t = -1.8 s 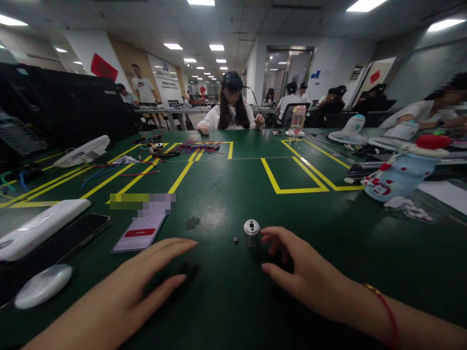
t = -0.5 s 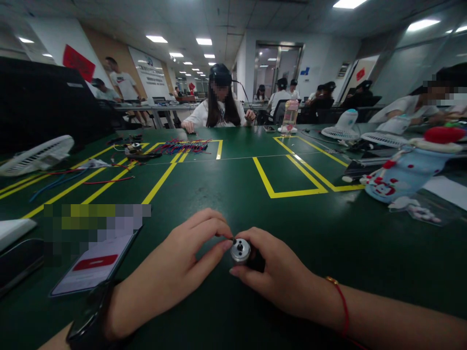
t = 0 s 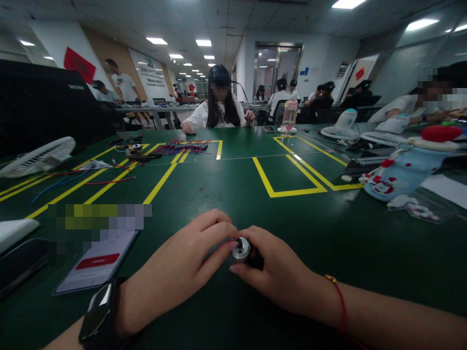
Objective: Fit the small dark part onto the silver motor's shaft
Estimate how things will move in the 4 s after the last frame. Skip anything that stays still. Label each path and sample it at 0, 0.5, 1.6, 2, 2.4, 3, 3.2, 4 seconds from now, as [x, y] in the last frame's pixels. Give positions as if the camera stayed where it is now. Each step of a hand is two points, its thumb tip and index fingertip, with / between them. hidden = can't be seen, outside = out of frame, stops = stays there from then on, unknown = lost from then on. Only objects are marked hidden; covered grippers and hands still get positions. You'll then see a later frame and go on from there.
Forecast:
small dark pinion gear: [239, 242] [240, 244] [229, 249] [228, 262] [228, 262] [242, 244] stops
left hand: [230, 243]/[238, 247] [225, 246]/[245, 239] [224, 249]/[233, 249] [221, 256]/[234, 253] [213, 263]/[229, 253] [232, 244]/[244, 243] [234, 246]/[246, 243] [225, 241]/[239, 237]
right hand: [236, 270]/[235, 250] [238, 272]/[236, 251] [241, 276]/[237, 252] [244, 278]/[236, 251] stops

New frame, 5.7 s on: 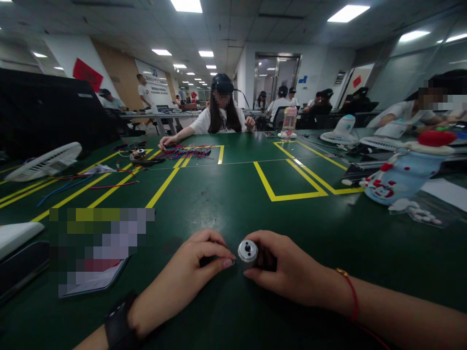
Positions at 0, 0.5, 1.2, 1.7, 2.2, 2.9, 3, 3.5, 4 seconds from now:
small dark pinion gear: [233, 262] [232, 264] [232, 264] [245, 244] [245, 246] [246, 247] [246, 247] [247, 245] [233, 249]
left hand: [232, 260]/[238, 265] [216, 235]/[226, 234] [228, 265]/[237, 255] [237, 246]/[250, 241] [231, 239]/[242, 234] [214, 231]/[221, 227] [218, 232]/[225, 227] [245, 244]/[252, 244] [230, 249]/[239, 244]

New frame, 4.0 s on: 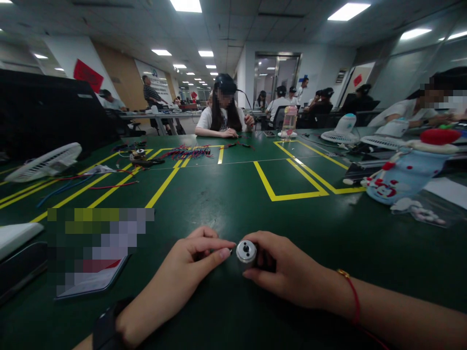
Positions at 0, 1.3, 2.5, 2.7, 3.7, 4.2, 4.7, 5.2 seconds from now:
small dark pinion gear: [232, 250] [232, 266] [245, 245] [244, 247] [246, 249] [243, 241] [233, 262] [232, 265]
left hand: [229, 250]/[238, 245] [217, 249]/[226, 248] [241, 245]/[253, 238] [239, 245]/[254, 238] [228, 238]/[235, 235] [239, 240]/[246, 241] [231, 262]/[239, 266] [218, 241]/[226, 232]

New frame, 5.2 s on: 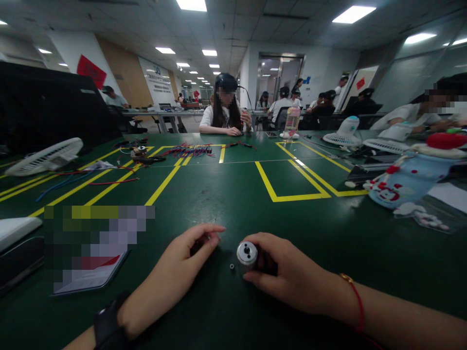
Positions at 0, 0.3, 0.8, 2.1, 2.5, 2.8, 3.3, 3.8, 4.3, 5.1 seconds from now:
small dark pinion gear: [232, 266] [232, 266] [232, 266] [246, 248] [246, 249] [246, 249] [246, 249] [244, 244] [234, 260] [231, 267]
left hand: [218, 241]/[227, 232] [214, 236]/[220, 233] [221, 267]/[231, 256] [238, 244]/[253, 241] [218, 229]/[224, 228] [213, 227]/[218, 226] [234, 244]/[246, 242] [240, 243]/[248, 249] [232, 260]/[240, 266] [211, 228]/[219, 225]

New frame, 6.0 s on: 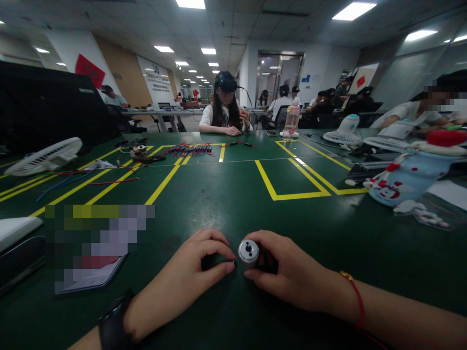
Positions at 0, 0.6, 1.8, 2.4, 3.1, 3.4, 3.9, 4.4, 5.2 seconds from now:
small dark pinion gear: [234, 262] [245, 243] [247, 247] [249, 245] [233, 255] [232, 263] [229, 265] stops
left hand: [232, 263]/[237, 262] [243, 245]/[256, 237] [221, 228]/[226, 220] [248, 246]/[254, 249] [230, 256]/[240, 255] [230, 265]/[240, 264] [215, 235]/[225, 230] [213, 236]/[224, 232] [225, 271]/[231, 262]

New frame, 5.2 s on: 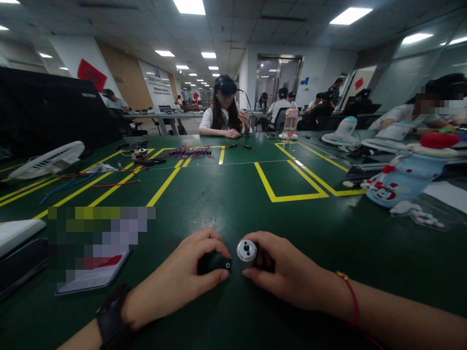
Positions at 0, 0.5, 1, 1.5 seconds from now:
small dark pinion gear: [228, 265] [243, 241] [244, 247] [244, 247]
left hand: [224, 271]/[229, 262] [236, 243]/[247, 237] [239, 246]/[255, 242] [235, 247]/[254, 243]

